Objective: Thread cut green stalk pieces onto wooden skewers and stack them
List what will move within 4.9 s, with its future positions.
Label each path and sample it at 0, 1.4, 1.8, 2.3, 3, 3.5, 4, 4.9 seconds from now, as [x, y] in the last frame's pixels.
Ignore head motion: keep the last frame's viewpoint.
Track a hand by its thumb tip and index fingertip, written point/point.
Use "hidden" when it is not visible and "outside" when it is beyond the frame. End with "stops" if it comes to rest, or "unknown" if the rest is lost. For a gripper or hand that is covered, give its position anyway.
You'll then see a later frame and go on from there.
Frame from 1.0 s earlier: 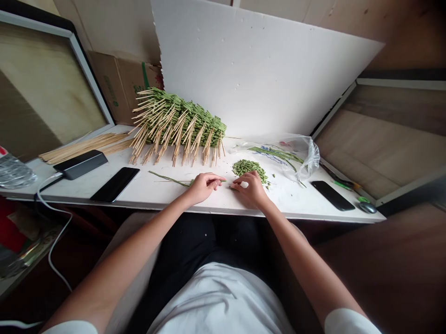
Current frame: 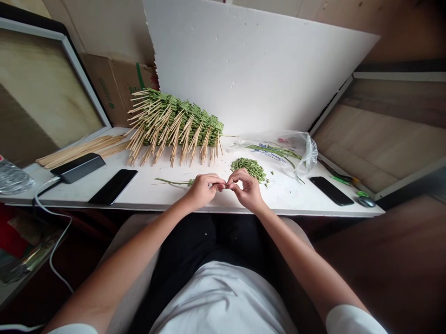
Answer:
left hand: [223, 183]/[226, 189] [219, 180]/[222, 179] [222, 184]/[223, 176] [222, 184]/[225, 187] [219, 181]/[223, 182] [223, 182]/[224, 176] [223, 184]/[224, 184] [218, 179]/[225, 179]
right hand: [226, 183]/[227, 186] [238, 173]/[233, 178] [227, 182]/[223, 179] [224, 183]/[224, 185] [232, 179]/[233, 181] [227, 180]/[225, 179] [224, 185]/[224, 183] [230, 181]/[232, 182]

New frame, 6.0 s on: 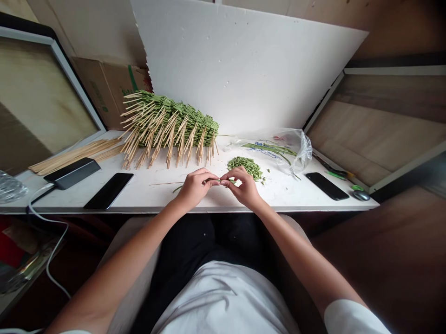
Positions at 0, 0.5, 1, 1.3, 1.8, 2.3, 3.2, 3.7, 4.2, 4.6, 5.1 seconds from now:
long green stalk: [180, 187] [176, 188] [179, 188] [209, 181] [212, 181] [216, 188] [205, 175] [215, 179] [216, 183] [216, 183] [213, 181]
left hand: [220, 180]/[220, 181] [213, 173]/[215, 176] [212, 176]/[217, 175] [220, 181]/[219, 173] [219, 182]/[220, 183] [226, 194]/[222, 198] [210, 174]/[214, 175] [219, 180]/[219, 176] [223, 182]/[221, 187] [224, 179]/[221, 185] [218, 183]/[221, 181]
right hand: [220, 181]/[220, 181] [229, 173]/[230, 174] [231, 175]/[231, 181] [223, 180]/[220, 179] [221, 183]/[221, 182] [225, 191]/[224, 191] [229, 175]/[230, 179] [222, 178]/[221, 178] [221, 183]/[223, 183] [231, 173]/[230, 174] [229, 177]/[229, 178]

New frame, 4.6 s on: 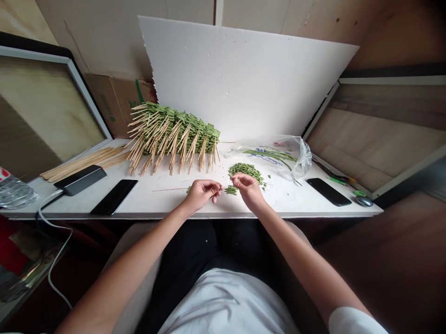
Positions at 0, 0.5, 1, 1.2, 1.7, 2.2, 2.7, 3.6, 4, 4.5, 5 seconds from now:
long green stalk: [217, 189] [215, 187] [217, 186] [217, 187] [221, 193] [222, 193] [217, 187] [219, 187] [224, 193] [224, 196] [216, 187]
left hand: [224, 186]/[222, 191] [219, 189]/[222, 187] [219, 188]/[220, 181] [216, 186]/[219, 186] [224, 194]/[222, 199] [223, 193]/[221, 202] [221, 182]/[222, 188] [221, 187]/[223, 188] [225, 193]/[225, 199] [229, 196]/[226, 201] [218, 180]/[218, 183]
right hand: [232, 179]/[231, 180] [230, 183]/[230, 185] [223, 187]/[222, 186] [222, 188]/[222, 186] [222, 193]/[224, 194] [223, 190]/[225, 192] [230, 181]/[232, 183] [223, 188]/[222, 187] [225, 193]/[225, 193] [229, 186]/[230, 186] [229, 182]/[228, 182]

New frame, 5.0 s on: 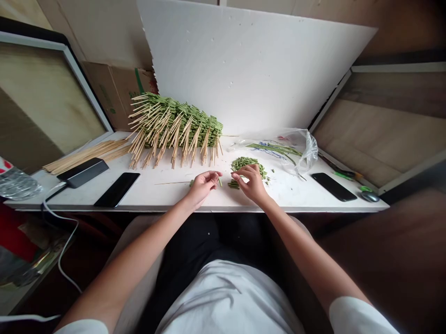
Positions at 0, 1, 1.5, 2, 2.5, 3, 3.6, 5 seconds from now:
long green stalk: [219, 180] [226, 183] [226, 186] [217, 180] [220, 181] [219, 182] [222, 181] [238, 192]
left hand: [222, 174]/[222, 176] [229, 182]/[227, 184] [231, 183]/[227, 189] [223, 178]/[220, 180] [222, 179]/[219, 178] [222, 179]/[218, 179] [223, 179]/[218, 178] [199, 181]/[197, 176]
right hand: [232, 175]/[231, 176] [230, 180]/[226, 183] [242, 169]/[242, 174] [261, 168]/[258, 168] [255, 168]/[249, 165] [246, 175]/[237, 173] [242, 175]/[237, 176] [242, 168]/[239, 169]

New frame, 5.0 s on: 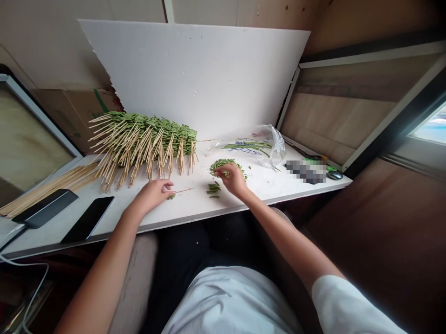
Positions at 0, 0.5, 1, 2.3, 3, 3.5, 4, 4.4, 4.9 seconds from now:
wooden skewer with green pieces: [171, 194] [174, 190] [184, 168] [197, 168] stops
cut green stalk piece: [216, 172] [226, 164] [222, 166] [224, 157] stops
left hand: [176, 193]/[174, 188] [154, 197]/[150, 198] [164, 178]/[168, 178] [175, 182]/[178, 179] stops
right hand: [215, 172]/[213, 173] [222, 164]/[224, 165] [223, 163]/[222, 167] [226, 157]/[224, 159] [225, 159]/[224, 163] [225, 159]/[223, 163] [225, 157]/[225, 160] stops

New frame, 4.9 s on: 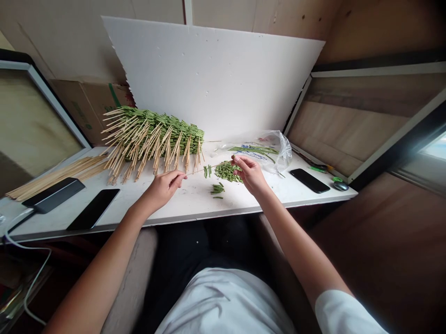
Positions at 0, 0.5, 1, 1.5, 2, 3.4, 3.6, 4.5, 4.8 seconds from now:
cut green stalk piece: [233, 159] [238, 157] [234, 159] [233, 160] [231, 161] [211, 167] stops
cut green stalk piece: hidden hidden hidden hidden hidden hidden hidden [223, 181] [229, 164]
right hand: [235, 158]/[233, 159] [239, 157]/[238, 156] [236, 158]/[234, 159] [236, 158]/[233, 159] [233, 159]/[230, 160] [218, 172]/[217, 173] [221, 178]/[221, 183] [222, 180]/[223, 181] [229, 164]/[228, 163]

